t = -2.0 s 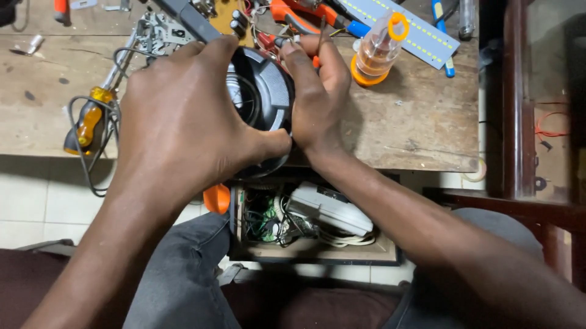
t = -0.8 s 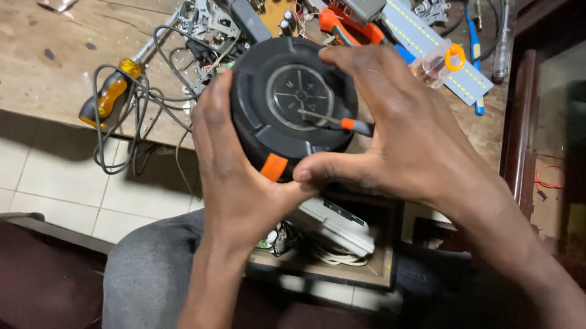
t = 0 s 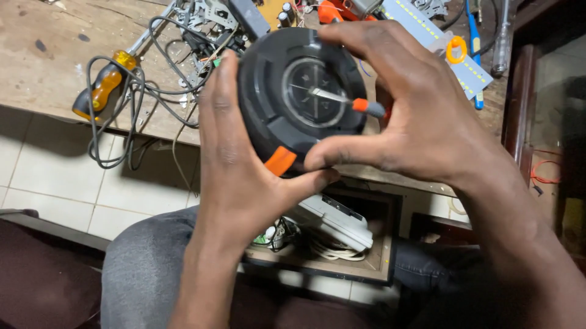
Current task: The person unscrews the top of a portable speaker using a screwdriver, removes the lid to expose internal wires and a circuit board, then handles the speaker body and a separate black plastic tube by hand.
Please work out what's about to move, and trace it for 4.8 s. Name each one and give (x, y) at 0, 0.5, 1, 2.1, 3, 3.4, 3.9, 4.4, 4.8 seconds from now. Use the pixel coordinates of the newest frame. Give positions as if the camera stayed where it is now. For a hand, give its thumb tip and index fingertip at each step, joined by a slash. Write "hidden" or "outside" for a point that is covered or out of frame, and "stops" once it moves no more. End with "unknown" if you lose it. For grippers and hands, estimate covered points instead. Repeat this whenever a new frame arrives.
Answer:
black speaker body with orange strap: (286, 151) (285, 139) (285, 133) (284, 127) (281, 130) (279, 131) (277, 127) (273, 124) (270, 125)
round black speaker lid with buttons: (307, 93) (283, 78) (281, 73) (281, 67) (273, 69) (270, 71) (270, 69) (263, 66) (261, 64)
small orange and grey screwdriver: (359, 105) (341, 122) (346, 157) (312, 150) (350, 166) (354, 178) (338, 163) (324, 153) (332, 149)
left hand: (333, 168)/(227, 56) (330, 144)/(206, 54) (324, 142)/(206, 50) (309, 139)/(211, 46) (316, 143)/(204, 40) (311, 145)/(210, 44) (308, 139)/(213, 44) (297, 138)/(213, 47) (304, 134)/(197, 44)
right hand: (307, 161)/(321, 34) (326, 138)/(311, 107) (337, 165)/(330, 143) (304, 148)/(308, 139) (339, 161)/(336, 151) (335, 164)/(329, 158) (329, 156)/(329, 148) (316, 150)/(315, 141) (321, 148)/(322, 137)

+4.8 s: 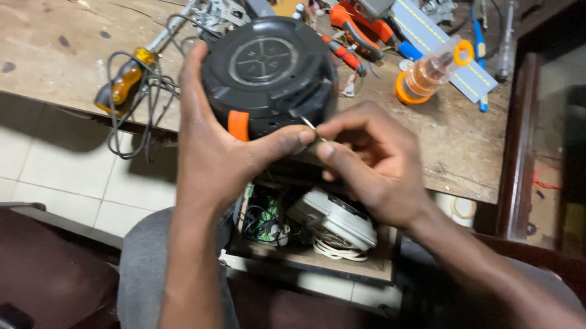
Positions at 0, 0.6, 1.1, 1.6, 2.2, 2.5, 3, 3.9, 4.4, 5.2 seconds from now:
black speaker body with orange strap: (271, 123) (280, 127) (279, 123) (275, 118) (282, 123) (287, 117) (314, 115) (312, 110) (332, 110) (333, 109)
round black speaker lid with buttons: (264, 64) (276, 70) (272, 67) (269, 62) (276, 64) (279, 78) (300, 68) (294, 69) (308, 76) (307, 82)
small orange and grey screwdriver: (331, 148) (336, 160) (338, 162) (328, 155) (346, 154) (356, 172) (367, 165) (358, 165) (368, 161) (383, 149)
left hand: (304, 133)/(202, 44) (313, 139)/(213, 56) (303, 132)/(211, 51) (304, 126)/(206, 48) (319, 131)/(206, 47) (300, 116)/(224, 46) (340, 105)/(303, 5) (336, 95)/(280, 16) (344, 101)/(294, 24) (336, 99)/(295, 21)
right hand: (321, 148)/(322, 137) (327, 154)/(322, 141) (323, 146)/(313, 137) (314, 141)/(306, 133) (332, 141)/(320, 130) (334, 158)/(322, 149) (344, 149)/(348, 149) (342, 146)/(336, 154) (348, 145)/(352, 147) (356, 112)/(334, 78)

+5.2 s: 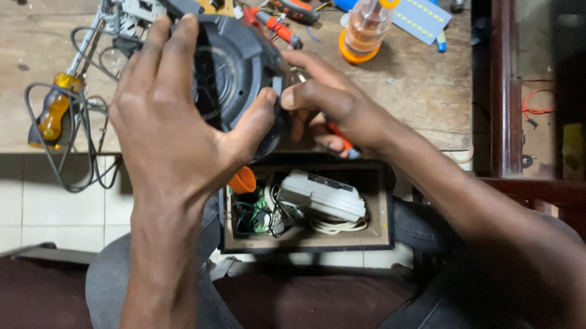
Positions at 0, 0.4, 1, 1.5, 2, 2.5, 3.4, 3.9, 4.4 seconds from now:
black speaker body with orange strap: (270, 101) (274, 103) (281, 95) (269, 104) (279, 114) (254, 119) (184, 115) stops
round black speaker lid with buttons: (224, 80) (226, 89) (222, 87) (216, 98) (221, 101) (198, 92) hidden hidden hidden
small orange and grey screwdriver: (335, 132) (337, 141) (340, 151) hidden hidden hidden (326, 60) (324, 45) (309, 59)
left hand: (263, 92)/(187, 15) (260, 99)/(202, 32) (260, 100)/(209, 27) (272, 110)/(199, 13) (264, 123)/(218, 30) (243, 103)/(204, 21) unknown
right hand: (289, 100)/(268, 63) (290, 104)/(267, 72) (290, 109)/(264, 65) (264, 147)/(264, 52) (269, 161)/(256, 50) (270, 153)/(258, 55) (314, 63)/(300, 47) (310, 45)/(300, 50) (242, 47)/(244, 46)

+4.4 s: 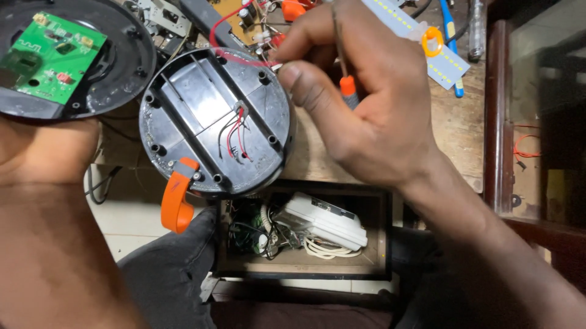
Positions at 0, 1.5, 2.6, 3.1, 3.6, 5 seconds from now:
round black speaker lid with buttons: hidden (53, 64) (16, 79) (182, 68) (34, 69) (204, 78)
small orange and grey screwdriver: (347, 84) hidden (323, 89) (343, 117) hidden (336, 118)
loose red and black wires: (233, 41) (204, 126) (204, 126) (204, 126) (204, 126) hidden
right hand: (288, 66)/(288, 65) (318, 54)/(310, 52) (268, 83)/(262, 75) (292, 4)/(271, 50) (240, 154)/(219, 69) (254, 29)/(270, 48)

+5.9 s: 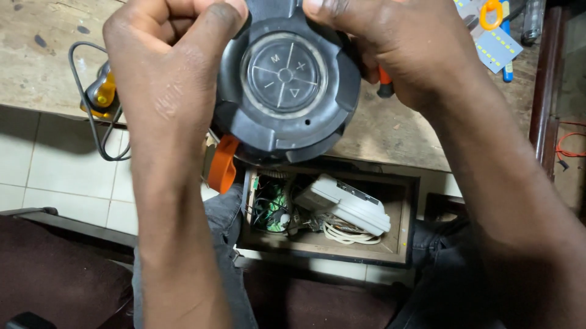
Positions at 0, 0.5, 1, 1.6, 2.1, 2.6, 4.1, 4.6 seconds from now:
black speaker body with orange strap: (286, 151) (286, 151) (286, 151) (286, 151) (286, 151) (286, 151) (286, 151) (284, 135)
small orange and grey screwdriver: (385, 78) (363, 52) (343, 27) (351, 25) (361, 26) (377, 23) (369, 37) (368, 28)
left hand: (239, 8)/(236, 18) outside/(196, 41) (227, 10)/(203, 57) (223, 4)/(220, 39) outside/(211, 42) (237, 5)/(241, 30) (250, 3)/(238, 48) (237, 50)/(208, 43)
right hand: (312, 6)/(355, 34) (295, 9)/(334, 12) (292, 4)/(338, 28) (304, 10)/(325, 27) (315, 13)/(327, 22) (316, 5)/(332, 20) (301, 28)/outside (302, 13)/(317, 26)

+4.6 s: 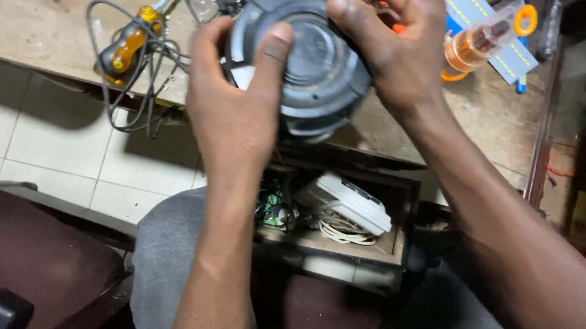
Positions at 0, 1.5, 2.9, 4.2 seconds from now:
black speaker body with orange strap: (307, 123) (309, 129) (316, 54) (325, 70)
round black speaker lid with buttons: (304, 57) (309, 81) (312, 127) (313, 148)
small orange and grey screwdriver: (397, 27) (406, 93) (409, 87) hidden
left hand: (276, 31)/(240, 23) (265, 35)/(264, 26) (302, 72)/(263, 21) (331, 66)/outside
right hand: (335, 5)/(348, 20) (352, 59)/(329, 18) (358, 121)/(315, 55) (344, 154)/(338, 9)

